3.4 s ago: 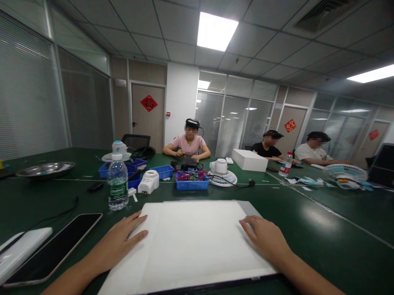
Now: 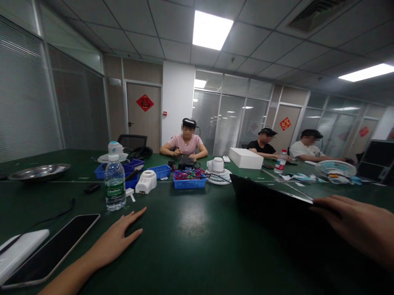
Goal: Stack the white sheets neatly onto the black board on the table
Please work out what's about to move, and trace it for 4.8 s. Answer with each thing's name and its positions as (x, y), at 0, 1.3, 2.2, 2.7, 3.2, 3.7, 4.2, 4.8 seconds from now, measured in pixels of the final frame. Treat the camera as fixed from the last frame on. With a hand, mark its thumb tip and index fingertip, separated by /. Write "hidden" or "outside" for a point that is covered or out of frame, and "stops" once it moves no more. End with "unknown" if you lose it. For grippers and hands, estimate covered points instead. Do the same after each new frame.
black board: (289, 229) (208, 245) (194, 235) (194, 235) (194, 235) (194, 235) (194, 235) hidden
translucent white sheet: hidden hidden (302, 224) (294, 238) (202, 233) (193, 234) stops
translucent white sheet: hidden hidden hidden hidden hidden hidden (304, 233) (200, 232)
left hand: (140, 228)/(141, 208) (137, 218)/(145, 213) (144, 225)/(146, 220) (142, 227)/(146, 218) (144, 232)/(146, 214) (138, 226)/(145, 217) (141, 227)/(145, 215) (142, 228)/(145, 216)
right hand: (322, 213)/(315, 205) outside/(229, 280) (268, 206)/(273, 200) (252, 212)/(254, 214) (200, 281)/(188, 264) (267, 207)/(270, 200) (259, 204)/(261, 208) (212, 249)/(208, 235)

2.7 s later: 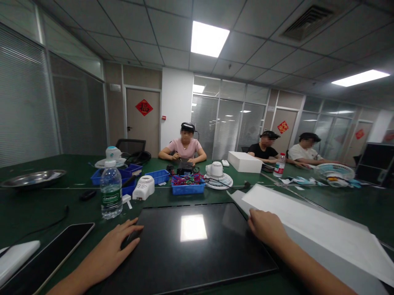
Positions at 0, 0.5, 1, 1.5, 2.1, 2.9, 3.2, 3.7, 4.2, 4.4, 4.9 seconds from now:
translucent white sheet: (295, 246) (200, 242) (191, 243) (191, 244) (191, 244) hidden hidden hidden hidden hidden hidden
translucent white sheet: hidden hidden hidden (305, 242) (197, 242) (189, 245) (186, 246) (186, 246) hidden hidden hidden
translucent white sheet: hidden hidden hidden hidden hidden hidden hidden (294, 248) (205, 246) (196, 246) (189, 245)
right hand: (251, 219)/(253, 221) outside/(185, 277) (267, 213)/(269, 205) (258, 211)/(260, 215) (211, 261)/(206, 246) (231, 227)/(227, 221) (265, 213)/(270, 209) (245, 223)/(247, 227) outside/(188, 272) outside/(203, 260) (227, 236)/(220, 221)

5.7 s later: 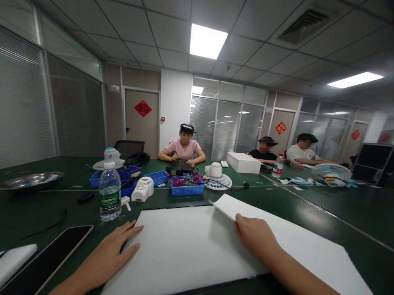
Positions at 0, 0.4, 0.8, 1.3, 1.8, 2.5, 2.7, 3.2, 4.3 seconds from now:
black board: hidden hidden hidden hidden hidden (195, 267) (194, 263) (193, 266) (295, 233)
opaque white sheet: (283, 242) (199, 239) (192, 244) (193, 243) (193, 243) (193, 234) (191, 228) (194, 227) hidden
left hand: (136, 243)/(140, 226) (139, 243)/(142, 226) (133, 239)/(140, 224) (138, 242)/(142, 224) (140, 242)/(144, 224) (135, 240)/(144, 222) (136, 245)/(145, 222) (133, 242)/(146, 223) (136, 238)/(139, 218)
right hand: (239, 223)/(239, 227) outside/(190, 274) outside/(197, 262) outside/(194, 261) outside/(198, 264) (217, 281)/(215, 283) (223, 267)/(217, 269) (222, 257)/(215, 253) (303, 204)/(297, 195)

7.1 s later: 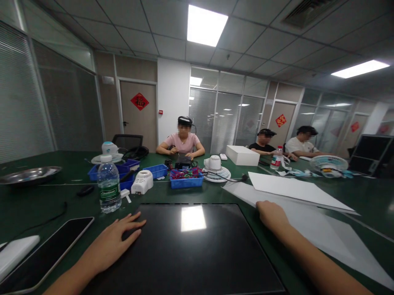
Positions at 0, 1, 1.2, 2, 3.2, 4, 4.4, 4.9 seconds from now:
translucent white sheet: (302, 229) (196, 236) (187, 240) (182, 243) (161, 248) hidden hidden hidden
translucent white sheet: hidden (294, 214) (294, 214) (294, 214) (254, 223) (191, 241) (183, 240) (188, 240)
right hand: (262, 210)/(260, 211) (198, 287)/(186, 267) (208, 284)/(194, 251) (229, 224)/(238, 227) (226, 235)/(219, 232) (215, 251)/(211, 246) (224, 235)/(214, 221) (262, 204)/(266, 196)

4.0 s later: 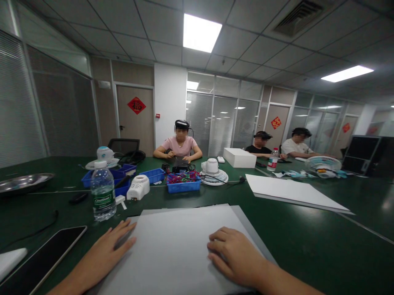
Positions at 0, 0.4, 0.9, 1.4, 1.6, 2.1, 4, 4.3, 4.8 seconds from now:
opaque white sheet: (291, 190) (291, 190) (291, 190) (291, 190) (291, 190) (294, 192) (208, 244) (195, 245) (189, 244)
translucent white sheet: (188, 248) (179, 248) (185, 247) (185, 247) (185, 247) (185, 247) (185, 247) hidden hidden
right hand: (212, 258)/(208, 253) (221, 241)/(211, 226) (259, 207)/(264, 199) (260, 206)/(264, 198) (260, 206)/(263, 199) (260, 207)/(262, 199) (185, 286)/(188, 267) outside/(187, 275) outside/(178, 270)

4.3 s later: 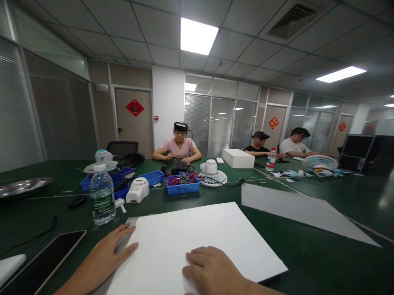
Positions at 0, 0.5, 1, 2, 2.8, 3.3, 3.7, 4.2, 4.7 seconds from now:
opaque white sheet: (194, 246) (188, 246) (185, 246) stops
translucent white sheet: (300, 210) (300, 210) (300, 210) hidden (314, 243) (203, 201) (203, 201) (237, 223) (240, 223)
left hand: (133, 243)/(134, 228) (133, 241)/(134, 225) (129, 234)/(129, 226) (129, 239)/(129, 228) (126, 240)/(127, 229) (125, 240)/(128, 225) (122, 239)/(124, 222) (124, 234)/(126, 223) unknown
right hand: outside/(187, 276) outside/(178, 271) outside/(170, 280) unknown

